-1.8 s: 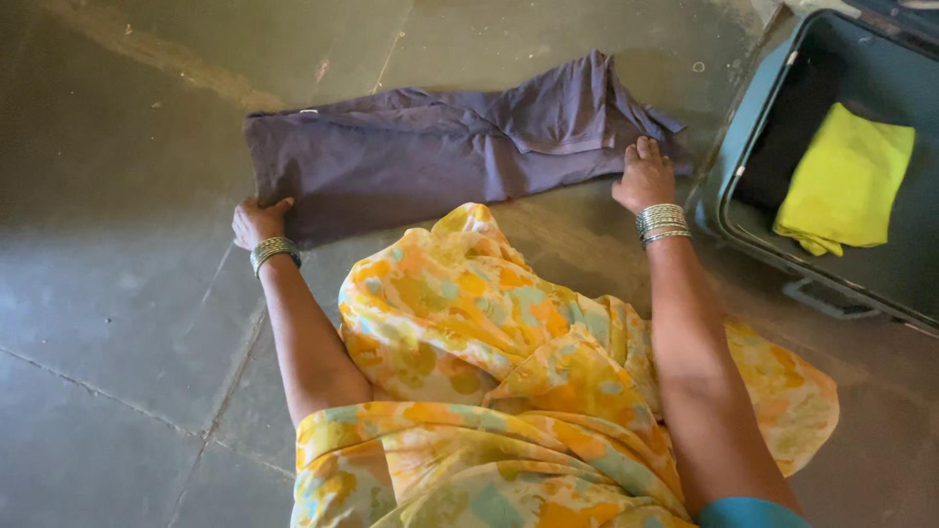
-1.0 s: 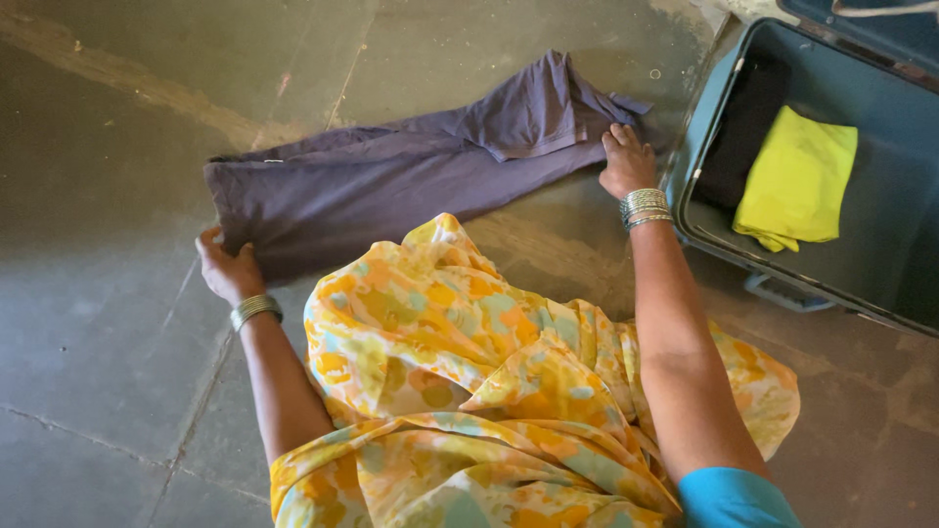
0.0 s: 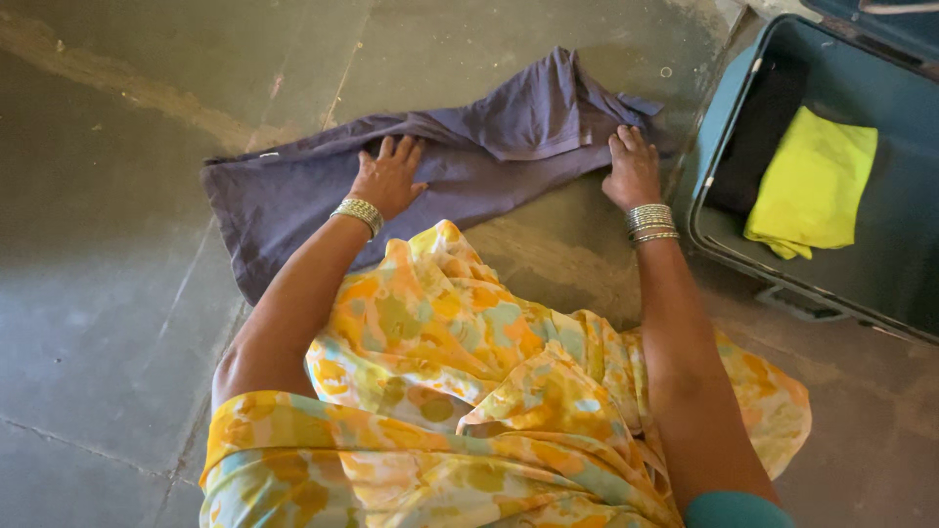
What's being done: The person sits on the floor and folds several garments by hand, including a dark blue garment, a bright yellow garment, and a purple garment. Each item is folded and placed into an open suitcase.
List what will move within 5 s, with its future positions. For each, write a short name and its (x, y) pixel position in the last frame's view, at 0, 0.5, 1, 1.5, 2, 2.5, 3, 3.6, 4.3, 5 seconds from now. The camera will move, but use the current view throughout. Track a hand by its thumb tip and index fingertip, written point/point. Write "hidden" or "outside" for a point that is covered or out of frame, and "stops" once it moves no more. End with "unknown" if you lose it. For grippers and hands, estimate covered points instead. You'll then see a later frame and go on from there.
purple t-shirt: (433, 166) (436, 164) (434, 165) (424, 168) (417, 175) (410, 174) (416, 163) (410, 167) (402, 190) (319, 204)
left hand: (425, 190)/(418, 141) (429, 185)/(415, 133) (431, 184)/(420, 125) (379, 180)/(357, 123) (305, 201)/(258, 172) (301, 192)/(247, 167) (335, 230)/(298, 200) (334, 227)/(298, 206) (255, 223)/(284, 204) (195, 259)/(233, 223)
right hand: (618, 172)/(615, 139) (485, 170)/(479, 148) (502, 147)/(491, 128) (482, 182)/(478, 142) (481, 190)/(479, 154) (482, 188)/(478, 151) (622, 135)/(654, 128) (604, 128)/(636, 142) (556, 117)/(621, 76) (402, 226)/(389, 201)

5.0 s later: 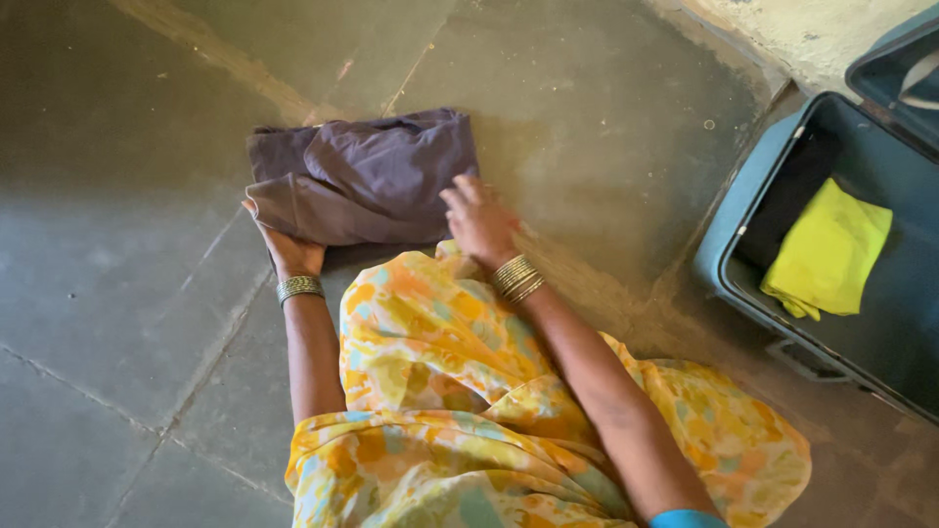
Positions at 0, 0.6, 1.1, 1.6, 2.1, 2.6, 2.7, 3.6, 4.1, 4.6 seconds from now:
purple t-shirt: (374, 179) (374, 187) (364, 195) (368, 192) (375, 186) (525, 165) (556, 160) (564, 141) (579, 151) (566, 132)
left hand: (245, 209)/(285, 181) (212, 237)/(259, 205) (223, 225)/(230, 195) (324, 204)/(324, 178) (340, 145)/(347, 137) (442, 98)/(437, 78) (469, 97)/(462, 73) (580, 145)/(560, 87) (583, 161)/(569, 94) (491, 58)/(520, 93)
right hand: (449, 216)/(443, 190) (457, 186)/(457, 155) (461, 185)/(461, 160) (457, 191)/(460, 156) (477, 184)/(486, 137) (639, 174)/(654, 144) (665, 173)/(693, 147) (625, 190)/(662, 156) (658, 203)/(697, 155) (563, 140)/(609, 73)

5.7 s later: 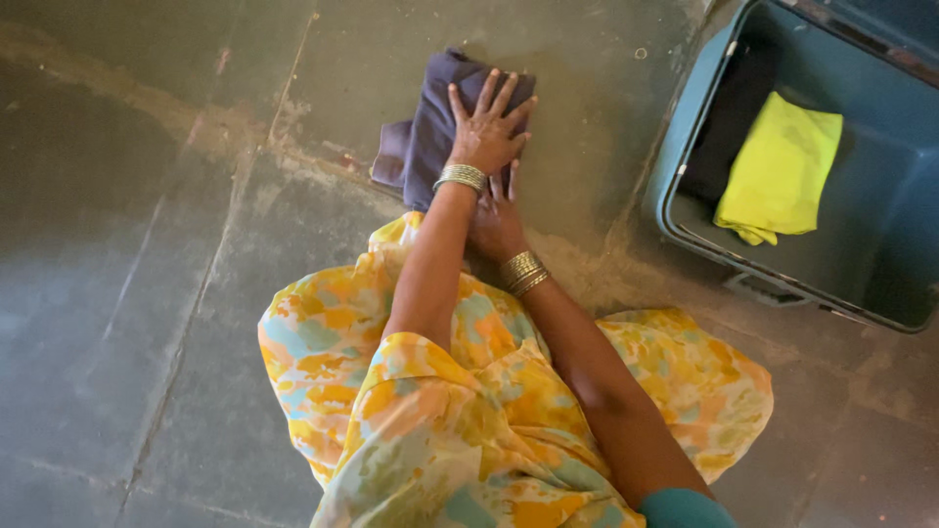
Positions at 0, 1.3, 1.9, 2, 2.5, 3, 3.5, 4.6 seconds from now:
purple t-shirt: (455, 132) (527, 178) (522, 183) (520, 185) (550, 205) (753, 305) (872, 204) (866, 218)
left hand: (528, 138)/(534, 96) (510, 213)/(506, 217) (516, 245)/(501, 240) (519, 246)/(503, 242) (501, 195)/(489, 206) (499, 201)/(480, 212) (507, 215)/(487, 219) (508, 230)/(493, 222)
right hand: (451, 215)/(454, 171) (543, 219)/(551, 205) (567, 210)/(582, 202) (572, 208)/(574, 199) (565, 219)/(644, 182) (794, 296)/(857, 214) (918, 260)/outside (573, 265)/(573, 256)

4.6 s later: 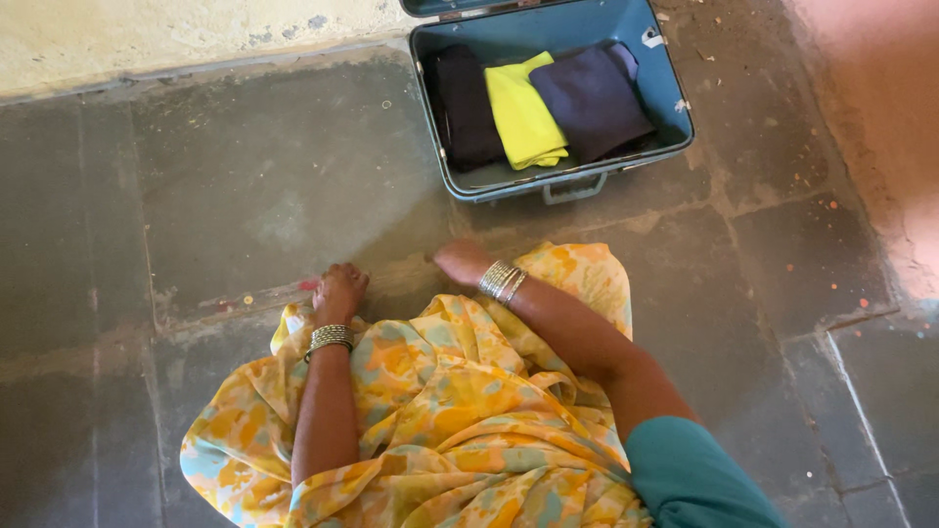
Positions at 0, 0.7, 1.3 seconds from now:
right hand: (436, 267)/(433, 261) (527, 124)/(526, 103) (560, 113)/(567, 95)

